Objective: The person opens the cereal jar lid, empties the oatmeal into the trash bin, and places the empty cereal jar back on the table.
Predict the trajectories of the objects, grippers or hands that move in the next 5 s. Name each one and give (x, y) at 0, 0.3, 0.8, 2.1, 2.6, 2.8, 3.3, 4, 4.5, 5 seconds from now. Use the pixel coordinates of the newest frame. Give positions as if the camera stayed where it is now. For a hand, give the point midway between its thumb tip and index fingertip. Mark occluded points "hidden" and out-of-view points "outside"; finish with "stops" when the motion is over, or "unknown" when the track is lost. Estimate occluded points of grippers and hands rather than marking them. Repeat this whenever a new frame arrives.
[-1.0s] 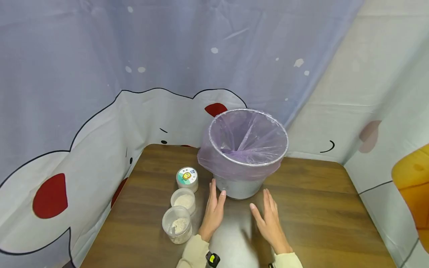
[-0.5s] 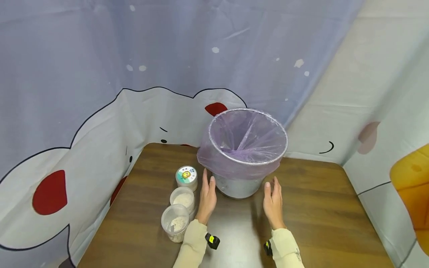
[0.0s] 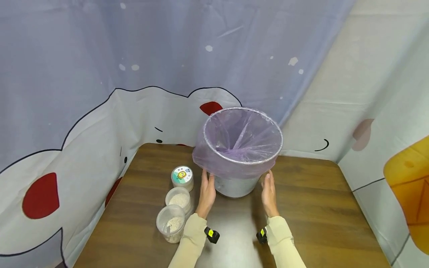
gray trash bin with purple liner: (239, 153) (240, 154) (240, 154) (240, 165) stops
left hand: (206, 167) (209, 165) (209, 168) (209, 183) (209, 185) (210, 188) (208, 204) (190, 222) (160, 221) (169, 223)
right hand: (266, 171) (264, 168) (264, 168) (265, 181) (266, 184) (267, 186) (266, 199) (258, 216) (244, 217) (233, 219)

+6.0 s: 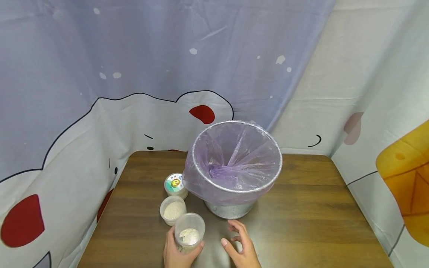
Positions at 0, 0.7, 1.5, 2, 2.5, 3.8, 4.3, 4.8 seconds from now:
clear plastic oatmeal jar: (189, 235) (215, 234) (232, 238) (233, 236) (234, 234) (231, 235) stops
clear round jar lid: (190, 229) (220, 230) (243, 235) (246, 233) (246, 231) (244, 234) stops
left hand: (189, 230) (215, 229) (235, 235) (238, 233) (230, 230) (228, 231) stops
right hand: (224, 228) (229, 226) (236, 223) (236, 220) (235, 219) (236, 223) (230, 230) (231, 230)

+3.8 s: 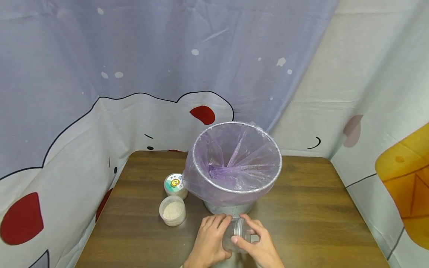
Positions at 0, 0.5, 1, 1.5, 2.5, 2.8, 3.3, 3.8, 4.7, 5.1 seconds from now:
right hand: (235, 224) (229, 230) (230, 231) (236, 222) (236, 226) (236, 227) (233, 232) (233, 232) (238, 222) (236, 223)

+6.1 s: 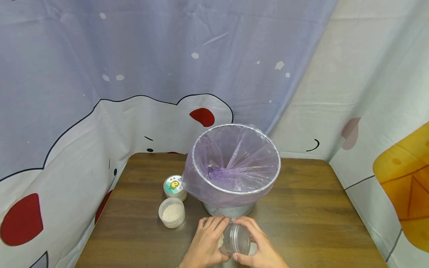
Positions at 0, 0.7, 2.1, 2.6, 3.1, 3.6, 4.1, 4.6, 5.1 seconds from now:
right hand: (231, 235) (237, 226) (231, 236) (237, 222) (237, 224) (235, 227) (233, 233) (230, 238) (228, 241)

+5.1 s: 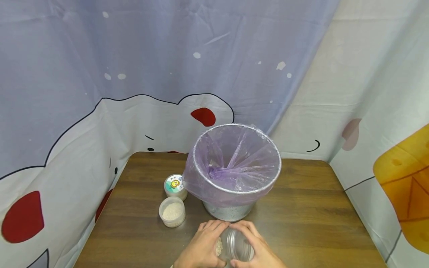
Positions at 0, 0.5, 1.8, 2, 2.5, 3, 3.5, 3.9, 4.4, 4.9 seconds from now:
clear round jar lid: (241, 245) (242, 246) (253, 243) (254, 242) (256, 241) (258, 242) (261, 239) (262, 238) stops
right hand: (229, 240) (229, 241) (240, 237) (241, 236) (244, 237) (247, 237) (252, 235) (254, 233) stops

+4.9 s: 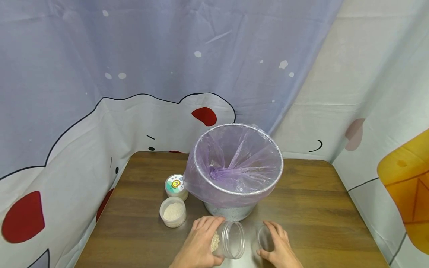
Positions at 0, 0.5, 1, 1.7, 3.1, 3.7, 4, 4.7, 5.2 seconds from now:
clear plastic oatmeal jar: (224, 240) (224, 238) (224, 236) (221, 232) (222, 228) (221, 225) (220, 225) (218, 218) (219, 215)
clear round jar lid: (265, 239) (267, 241) (267, 241) (269, 242) (270, 243) (272, 241) (276, 244) stops
left hand: (221, 236) (220, 236) (220, 232) (217, 229) (217, 224) (218, 222) (217, 222) (215, 214) (216, 213)
right hand: (258, 234) (259, 234) (259, 235) (261, 237) (263, 238) (263, 230) (266, 222) (268, 211) (271, 200)

